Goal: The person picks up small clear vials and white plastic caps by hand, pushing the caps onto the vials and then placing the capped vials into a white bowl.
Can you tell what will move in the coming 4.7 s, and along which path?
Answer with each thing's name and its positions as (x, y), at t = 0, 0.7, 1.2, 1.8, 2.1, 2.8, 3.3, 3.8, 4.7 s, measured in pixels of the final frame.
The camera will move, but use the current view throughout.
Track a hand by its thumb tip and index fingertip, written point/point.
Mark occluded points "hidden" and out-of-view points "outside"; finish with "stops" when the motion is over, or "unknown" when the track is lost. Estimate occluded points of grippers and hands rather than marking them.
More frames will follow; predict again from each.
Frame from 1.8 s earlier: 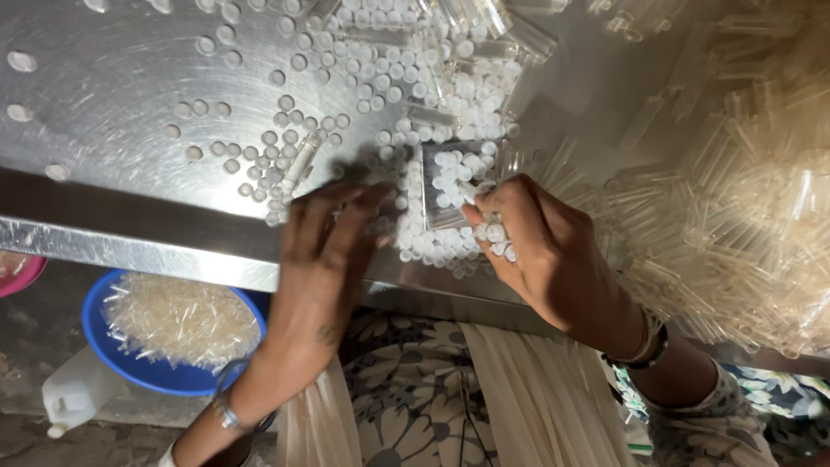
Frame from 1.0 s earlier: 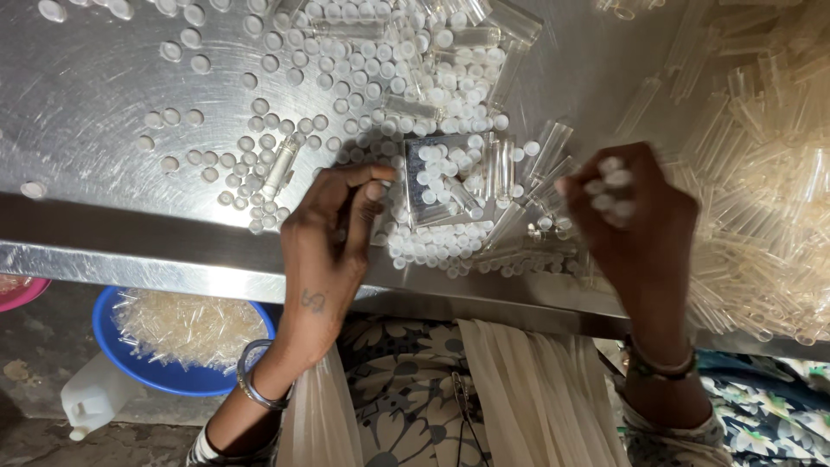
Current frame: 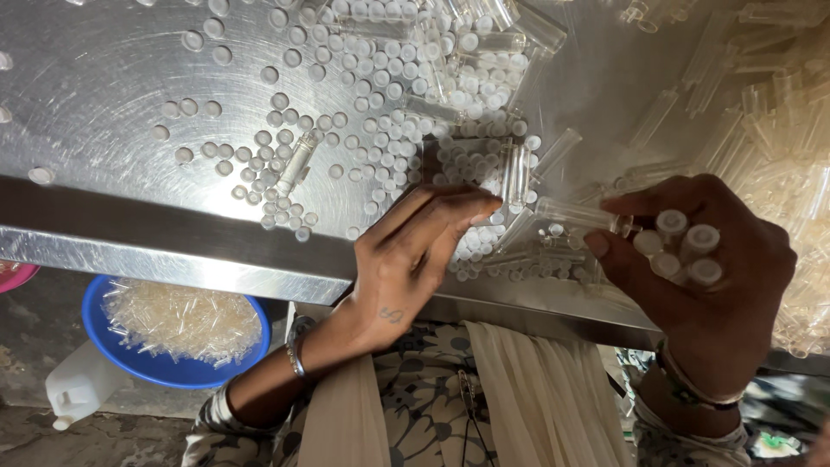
bunch of capped clear vials: (680, 248) (495, 232) (631, 228) (570, 199) (631, 227) (515, 246) (633, 257) hidden hidden
left hand: (460, 218)/(484, 202) (418, 195)/(430, 177) (372, 211)/(407, 159) (466, 218)/(463, 185) (476, 215)/(472, 175) (421, 235)/(429, 204) (426, 306)/(437, 293) (389, 281)/(371, 220) (360, 167)/(345, 161)
right hand: (592, 232)/(622, 207) (473, 222)/(499, 216) (540, 198)/(576, 193) (556, 203)/(552, 165) (557, 201)/(585, 185) (475, 215)/(491, 196) (578, 218)/(593, 189) outside (566, 201)/(596, 145)

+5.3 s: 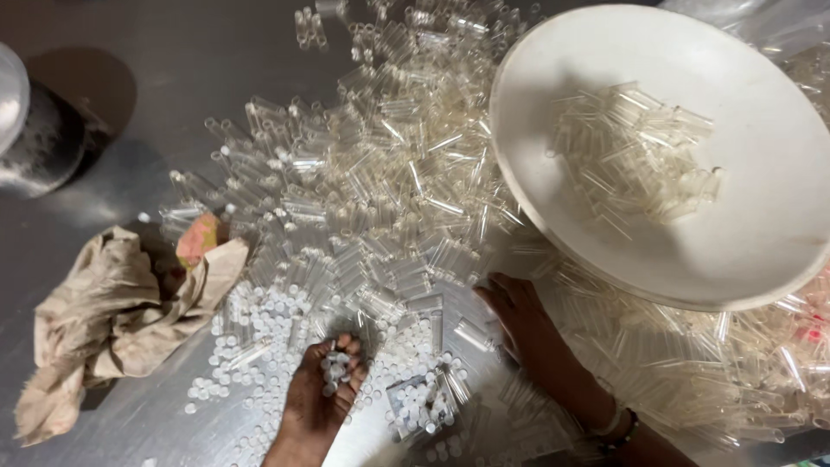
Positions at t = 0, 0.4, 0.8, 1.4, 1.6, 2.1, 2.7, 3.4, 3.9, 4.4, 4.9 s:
bunch of capped clear vials: hidden hidden hidden hidden hidden hidden (453, 379) (471, 355) (443, 428) (429, 403) (472, 319)
handful of white caps: (336, 368) (371, 381) (365, 380) (397, 409) (393, 410) (391, 392) (361, 392) (361, 386) (363, 369) hidden hidden
left hand: (334, 339)/(342, 343) (380, 373)/(392, 362) (384, 383)/(390, 365) (392, 427)/(408, 406) (390, 421)/(404, 408) (381, 416)/(402, 403) (387, 386)/(392, 374) (384, 377)/(385, 358) (369, 375)/(376, 360) (364, 376)/(372, 357) (398, 379)/(407, 368)
right hand: (501, 327)/(477, 287) (485, 329)/(457, 306) (461, 292)/(441, 280) (439, 315)/(433, 306) (444, 342)/(442, 333) (429, 432)/(410, 414) (424, 411)/(423, 392) (449, 358)/(456, 333) (420, 432)/(413, 409) (422, 411)/(420, 396) (459, 332)/(456, 326)

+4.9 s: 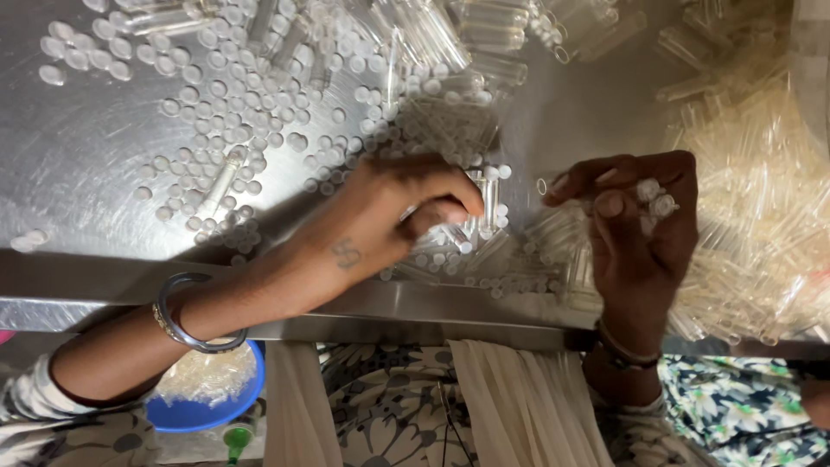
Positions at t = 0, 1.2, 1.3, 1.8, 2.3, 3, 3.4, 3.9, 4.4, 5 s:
bunch of capped clear vials: (655, 200) (466, 267) (462, 260) (536, 258) (727, 95) (583, 156) (613, 275) (480, 243) (645, 153) (603, 117)
left hand: (448, 202)/(474, 198) (412, 217)/(481, 189) (393, 205)/(457, 182) (253, 112)/(239, 9) (339, 204)/(382, 153) (459, 233)/(485, 212) (454, 236)/(470, 198) (326, 191)/(375, 133) (355, 183)/(401, 169) (325, 205)/(361, 158)
right hand: (608, 201)/(616, 192) (437, 255)/(455, 238) (430, 236)/(454, 232) (471, 241)/(484, 216) (687, 76)/(705, 60) (573, 158)/(567, 107) (535, 250)/(569, 229) (458, 241)/(450, 221) (591, 136)/(625, 137) (577, 109)/(597, 89)

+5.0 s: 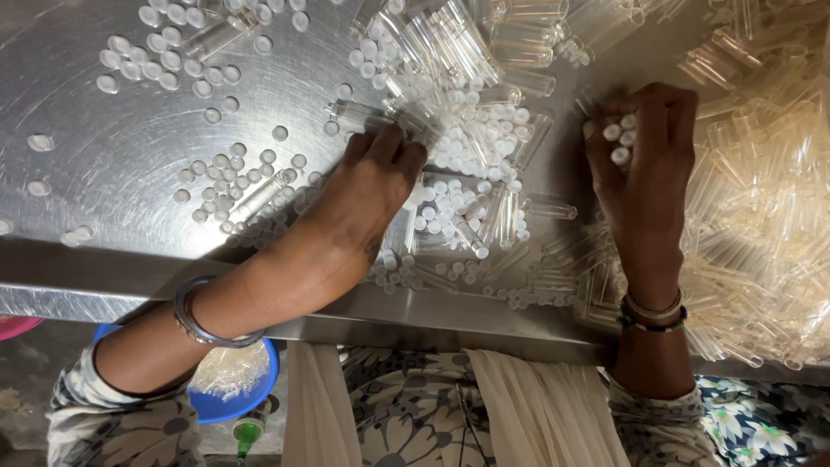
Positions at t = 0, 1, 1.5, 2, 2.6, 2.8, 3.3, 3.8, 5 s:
bunch of capped clear vials: (621, 137) (618, 251) (486, 269) (572, 250) (561, 187) (596, 231) (598, 267) (486, 260) (551, 166)
left hand: (349, 211)/(384, 167) (444, 255)/(479, 244) (385, 175)/(441, 178) (392, 201)/(454, 193) (419, 232)/(474, 234) (429, 244)/(467, 262) (407, 247)/(462, 262) (394, 188)/(454, 177) (435, 246)/(465, 261)
right hand: (596, 129)/(617, 110) (554, 237)/(575, 227) (460, 276)/(471, 252) (487, 268)/(513, 236) (523, 172)/(545, 157) (547, 204)/(554, 181) (524, 247)/(551, 224) (455, 257)/(456, 231) (525, 166)/(542, 107)

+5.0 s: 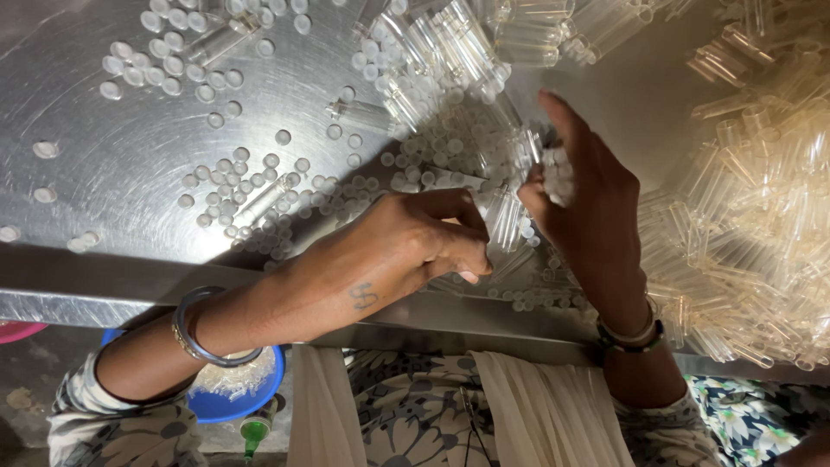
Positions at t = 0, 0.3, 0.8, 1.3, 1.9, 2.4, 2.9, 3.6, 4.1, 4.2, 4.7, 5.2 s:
bunch of capped clear vials: (556, 174) (585, 298) (509, 295) hidden hidden hidden hidden hidden hidden hidden hidden hidden
bunch of capped clear vials: hidden hidden hidden hidden hidden hidden hidden hidden hidden (456, 242) (577, 162) (595, 177)
small square metal tray: (452, 221) (452, 221) (452, 221) (452, 221) (452, 221) (452, 221) (452, 221) (452, 221) (452, 221) (452, 221) (452, 221) (465, 192)
left hand: (439, 255)/(469, 270) (443, 245)/(486, 224) (330, 198)/(409, 154) (365, 221)/(388, 171) (362, 225)/(397, 178) (404, 221)/(440, 184) (454, 251)/(490, 243) (425, 194)/(435, 178) (356, 175)/(465, 124) (377, 174)/(466, 133) (419, 278)/(423, 186) (379, 185)/(354, 175)
right hand: (530, 173)/(547, 115) (519, 259)/(539, 239) (458, 259)/(479, 250) (651, 130)/(689, 108) (717, 25)/outside (604, 124)/(601, 85) (601, 164)/(616, 132) (522, 270)/(524, 264) (469, 255)/(447, 240) (471, 257)/(452, 242) (587, 169)/(580, 148) (586, 194)/(591, 161)

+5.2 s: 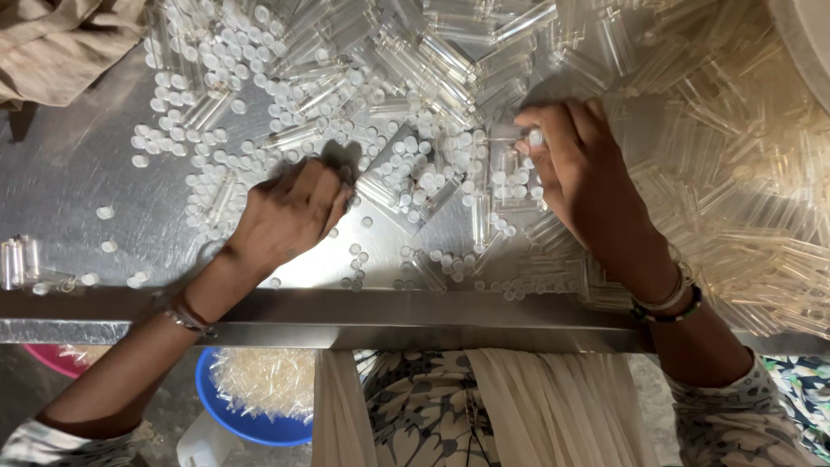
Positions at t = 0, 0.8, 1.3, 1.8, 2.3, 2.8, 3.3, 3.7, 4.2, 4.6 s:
bunch of capped clear vials: (533, 137) (466, 201) (510, 168) (510, 170) (453, 297) (439, 250) (482, 123) (532, 182) (434, 263) (443, 259)
small square metal tray: (409, 179) (393, 180) (405, 214) stops
handful of white caps: hidden (350, 195) (374, 250) (387, 251) (347, 227) (341, 228) (343, 246) (365, 256) (334, 240) (331, 221)
left hand: (344, 190)/(321, 186) (348, 163)/(366, 188) (400, 246)/(404, 260) (412, 252)/(407, 247) (353, 226)/(372, 211) (351, 216)/(377, 210) (375, 243)/(381, 216) (400, 253)/(409, 239) (348, 231)/(368, 214) (342, 224)/(354, 200)
right hand: (532, 156)/(521, 123) (426, 202)/(416, 179) (458, 176)/(463, 155) (460, 172)/(467, 153) (422, 283)/(421, 256) (416, 252)/(410, 234) (490, 111)/(458, 102) (486, 179)/(483, 161) (434, 248)/(408, 244) (419, 259)/(401, 248)

